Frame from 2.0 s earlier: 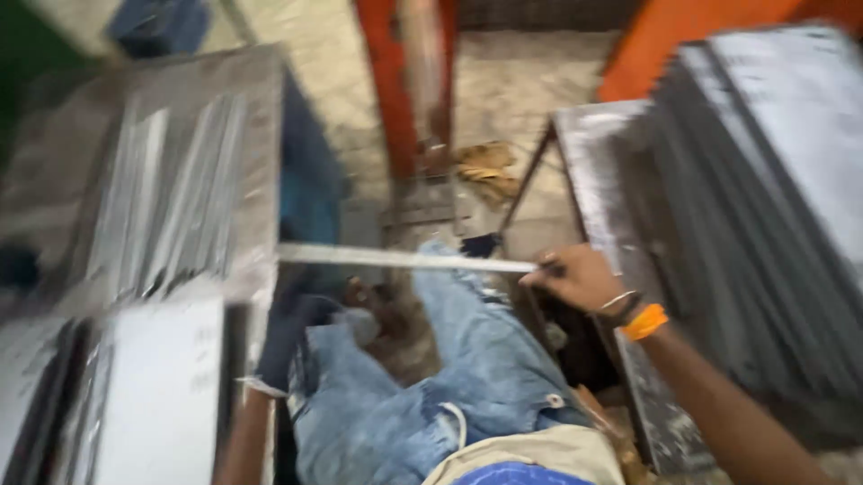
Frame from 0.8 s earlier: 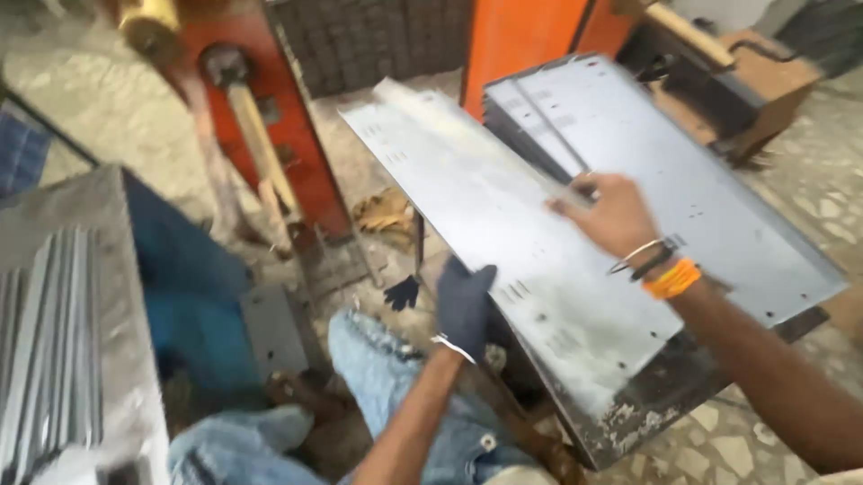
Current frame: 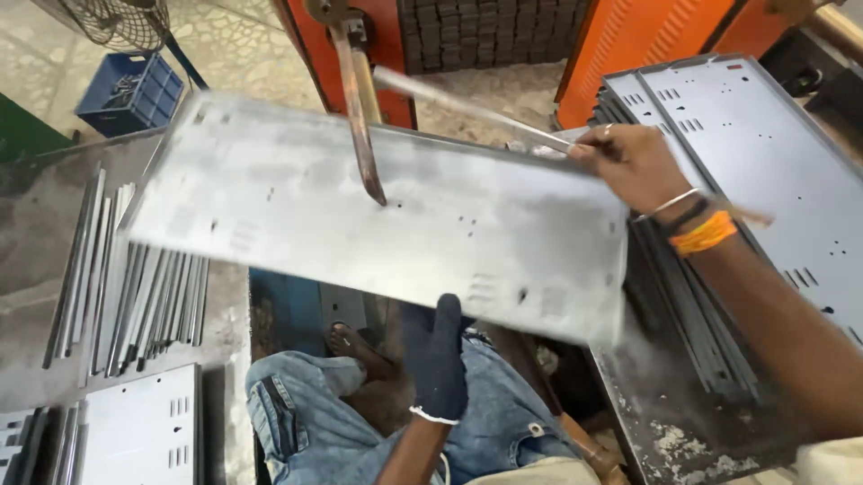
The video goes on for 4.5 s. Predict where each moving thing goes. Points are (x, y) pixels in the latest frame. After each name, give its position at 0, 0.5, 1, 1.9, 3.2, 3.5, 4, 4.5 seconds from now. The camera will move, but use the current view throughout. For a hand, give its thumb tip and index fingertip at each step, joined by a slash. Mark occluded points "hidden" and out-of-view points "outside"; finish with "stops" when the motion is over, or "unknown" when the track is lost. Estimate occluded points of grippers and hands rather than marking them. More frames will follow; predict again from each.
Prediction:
long metal guide bar: (573, 148) (376, 162) (420, 137) (419, 143) (378, 145) (379, 143) (376, 143) (373, 146)
grey vented sheet-metal panel: (391, 216) (361, 235) (403, 228) (385, 230) (388, 233) (393, 236) (385, 228) (388, 224)
thin metal strip: hidden hidden hidden hidden (198, 294) (341, 209) (368, 154) (367, 154)
left hand: (435, 298)/(415, 277) (373, 306)/(366, 282) (236, 303)/(233, 301) (192, 308)/(183, 315) (33, 435)/(33, 415) (186, 266)/(180, 256) (188, 202)/(192, 197) (191, 199)/(188, 175)
right hand: (574, 148)/(573, 157) (402, 156)/(420, 129) (440, 137)/(452, 139) (436, 141)/(440, 141) (398, 129)/(403, 130) (399, 125)/(415, 123) (406, 137)/(405, 130) (405, 139)/(407, 129)

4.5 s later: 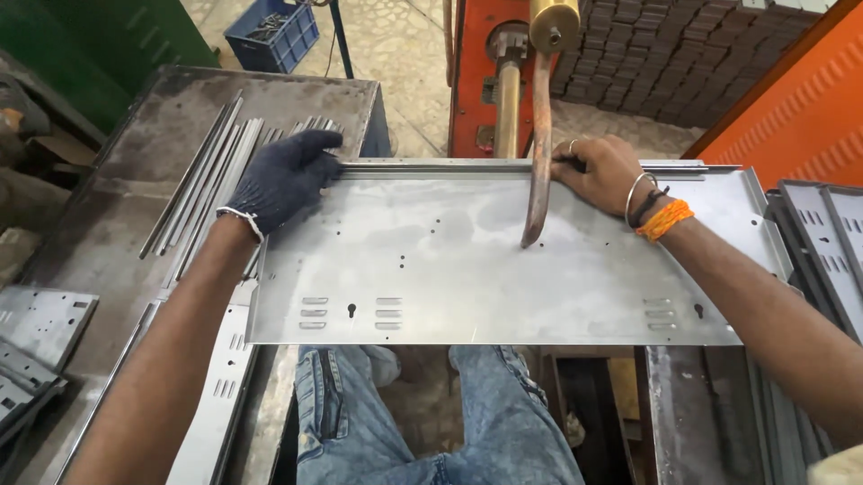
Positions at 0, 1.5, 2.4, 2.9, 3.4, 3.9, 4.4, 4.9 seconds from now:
long metal guide bar: (512, 164) (604, 226) (691, 228) (608, 214) (482, 214) (447, 218) (371, 247) (401, 310)
grey vented sheet-metal panel: (512, 253) (594, 330) (724, 344) (596, 318) (460, 313) (429, 321) (345, 350) (398, 391)
thin metal strip: (510, 172) (616, 238) (734, 251) (622, 227) (488, 225) (453, 228) (375, 255) (401, 318)
left hand: (333, 163)/(337, 139) (423, 219)/(427, 205) (501, 181)/(513, 161) (446, 219)/(430, 189) (400, 224)/(390, 190) (483, 226)/(451, 223) (398, 257)/(374, 249) (447, 323)/(411, 318)
right hand: (551, 169)/(553, 158) (636, 239)/(648, 237) (717, 236)/(748, 234) (640, 224)/(663, 214) (572, 222)/(585, 225) (561, 221)/(571, 218) (577, 249)/(559, 234) (501, 327)/(504, 284)

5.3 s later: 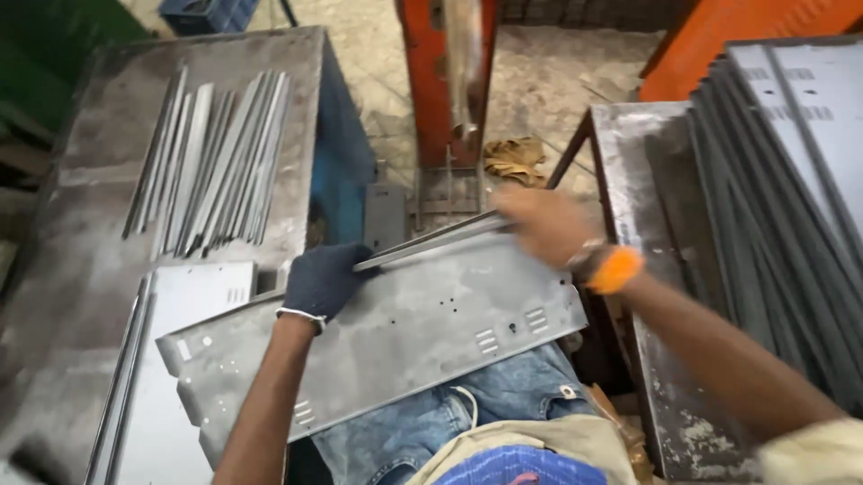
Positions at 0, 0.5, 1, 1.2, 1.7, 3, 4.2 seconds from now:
long metal guide bar: (438, 238) (515, 238) (599, 271) (816, 222) (851, 192) (542, 96) (523, 72)
grey vented sheet-metal panel: (378, 337) (178, 373) hidden hidden hidden (189, 337) (189, 337)
grey vented sheet-metal panel: (829, 135) (829, 135) (829, 135) (829, 135) outside (475, 145) (396, 107)
thin metal strip: (371, 272) (107, 363) hidden hidden hidden (125, 317) (125, 317)
left hand: (369, 272)/(363, 255) (95, 398)/(85, 399) (567, 254)/(579, 259) (651, 266)/(657, 257) (711, 267)/(713, 266) (468, 200)/(462, 182) (265, 222)/(261, 226)
right hand: (516, 226)/(501, 209) (582, 260)/(586, 248) (632, 303)/(642, 291) (809, 245)/(823, 232) (807, 215)/(831, 220) (562, 97)/(569, 85) (556, 79)/(564, 89)

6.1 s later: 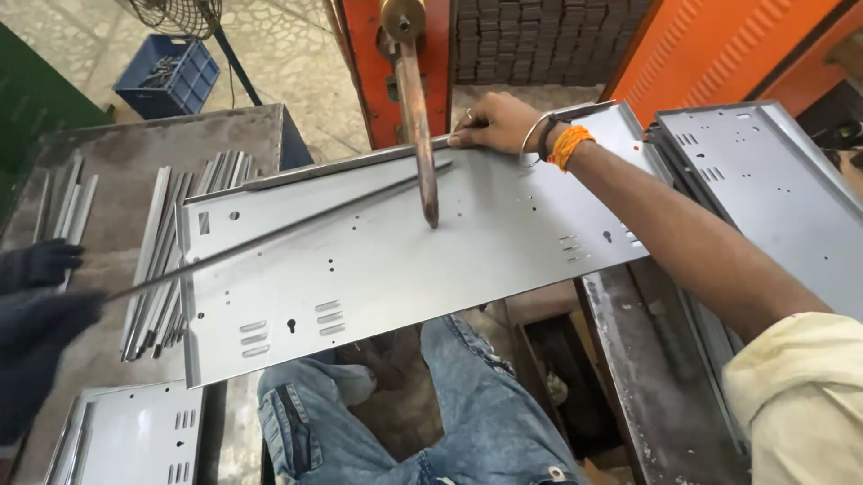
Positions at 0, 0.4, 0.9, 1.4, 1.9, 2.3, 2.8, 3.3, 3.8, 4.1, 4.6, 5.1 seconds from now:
long metal guide bar: (431, 145) (440, 144) (440, 141) (443, 140) (451, 167) (450, 196) (516, 187) (555, 171) (596, 172) (496, 183) (384, 206) (372, 224)
grey vented sheet-metal panel: (425, 242) (443, 238) (431, 227) (433, 226) (439, 268) (455, 289) (520, 277) (570, 255) (610, 257) (504, 275) (382, 303) (372, 323)
thin metal strip: hidden (437, 149) (416, 149) (419, 147) (442, 172) (445, 199) (512, 190) (557, 174) (596, 175) (499, 187) (389, 212) (376, 228)
right hand: (452, 142)/(458, 136) (460, 148)/(457, 134) (461, 144)/(464, 131) (453, 147)/(459, 132) (496, 166)/(522, 167) (508, 190)/(525, 183) (548, 187)/(565, 179) (573, 182)/(606, 180) (621, 181)/(659, 179) (532, 185)/(549, 169) (485, 190)/(507, 192) (482, 203)/(501, 201)

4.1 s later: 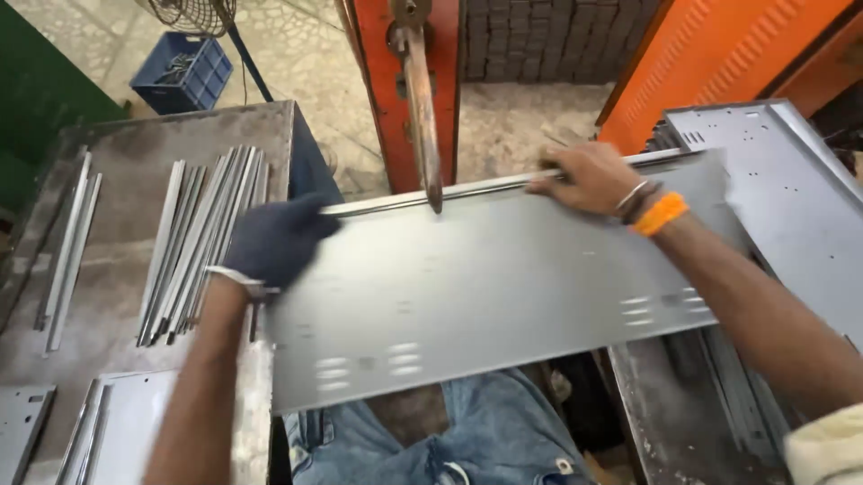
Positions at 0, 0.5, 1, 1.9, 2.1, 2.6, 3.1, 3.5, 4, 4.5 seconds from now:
long metal guide bar: (499, 182) (384, 208) (372, 226) (324, 281) (356, 319) (476, 294) (432, 302) (430, 332) (781, 270) (754, 233)
grey vented sheet-metal panel: (506, 280) (381, 310) (370, 332) (320, 401) (370, 426) (353, 442) outside (164, 445) stops
grey vented sheet-metal panel: (789, 202) (789, 202) (789, 202) (789, 202) (789, 202) (789, 202) (789, 202) (789, 202) outside (839, 316)
thin metal strip: (499, 190) (385, 217) (372, 235) (323, 303) (358, 341) (327, 374) outside (111, 446) stops
left hand: (340, 222)/(326, 204) (290, 236)/(277, 211) (405, 221)/(380, 224) (357, 286)/(328, 289) (399, 320)/(366, 322) (359, 351)/(344, 342) outside (390, 327)/(413, 330) (632, 324)/(636, 326) (640, 282)/(636, 266)
right hand: (535, 183)/(553, 167) (487, 190)/(509, 191) (484, 203)/(504, 200) (497, 233)/(494, 223) (466, 313)/(457, 276) (501, 296)/(504, 276) (493, 307)/(501, 292) (493, 354)/(504, 337) (766, 272)/(796, 265) (736, 251)/(737, 252)

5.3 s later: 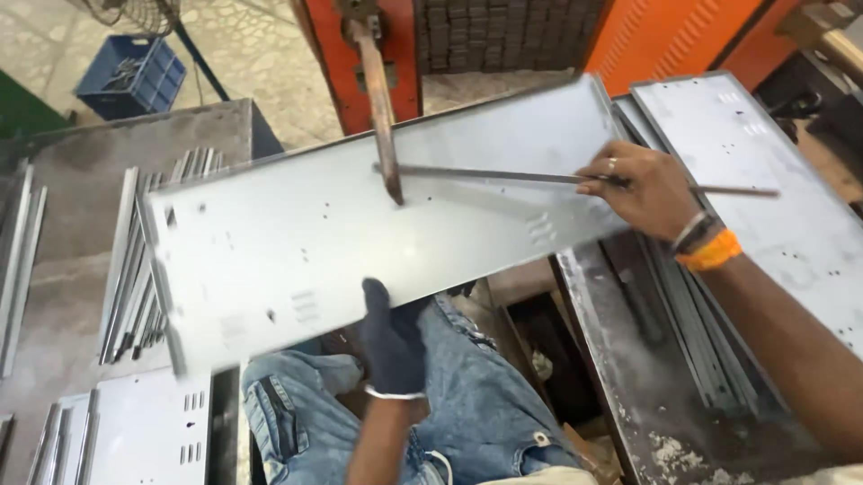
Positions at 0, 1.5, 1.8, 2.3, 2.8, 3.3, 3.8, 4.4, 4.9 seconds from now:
long metal guide bar: (577, 179) (440, 137) (466, 136) (444, 128) (412, 126) (420, 122) (406, 132) (408, 141) (424, 170)
grey vented sheet-metal panel: (384, 222) (404, 226) (418, 215) (421, 208) (418, 216) (430, 210) (411, 213) (416, 222) (427, 265)
thin metal strip: hidden hidden hidden hidden (222, 256) (421, 129) (402, 139) (407, 148) (423, 175)
left hand: (385, 286)/(404, 264) (336, 312)/(335, 297) (240, 300)/(237, 299) (100, 329)/(103, 325) (63, 305)/(57, 286) (295, 177)/(288, 174) (211, 172)/(213, 158) (234, 186)/(237, 174) (237, 224)/(238, 213)
right hand: (577, 187)/(579, 175) (460, 125)/(469, 126) (488, 132)/(495, 133) (475, 126)/(483, 121) (447, 112)/(449, 108) (450, 119)/(452, 113) (450, 127)/(449, 119) (459, 133)/(466, 127) (478, 164)/(494, 162)

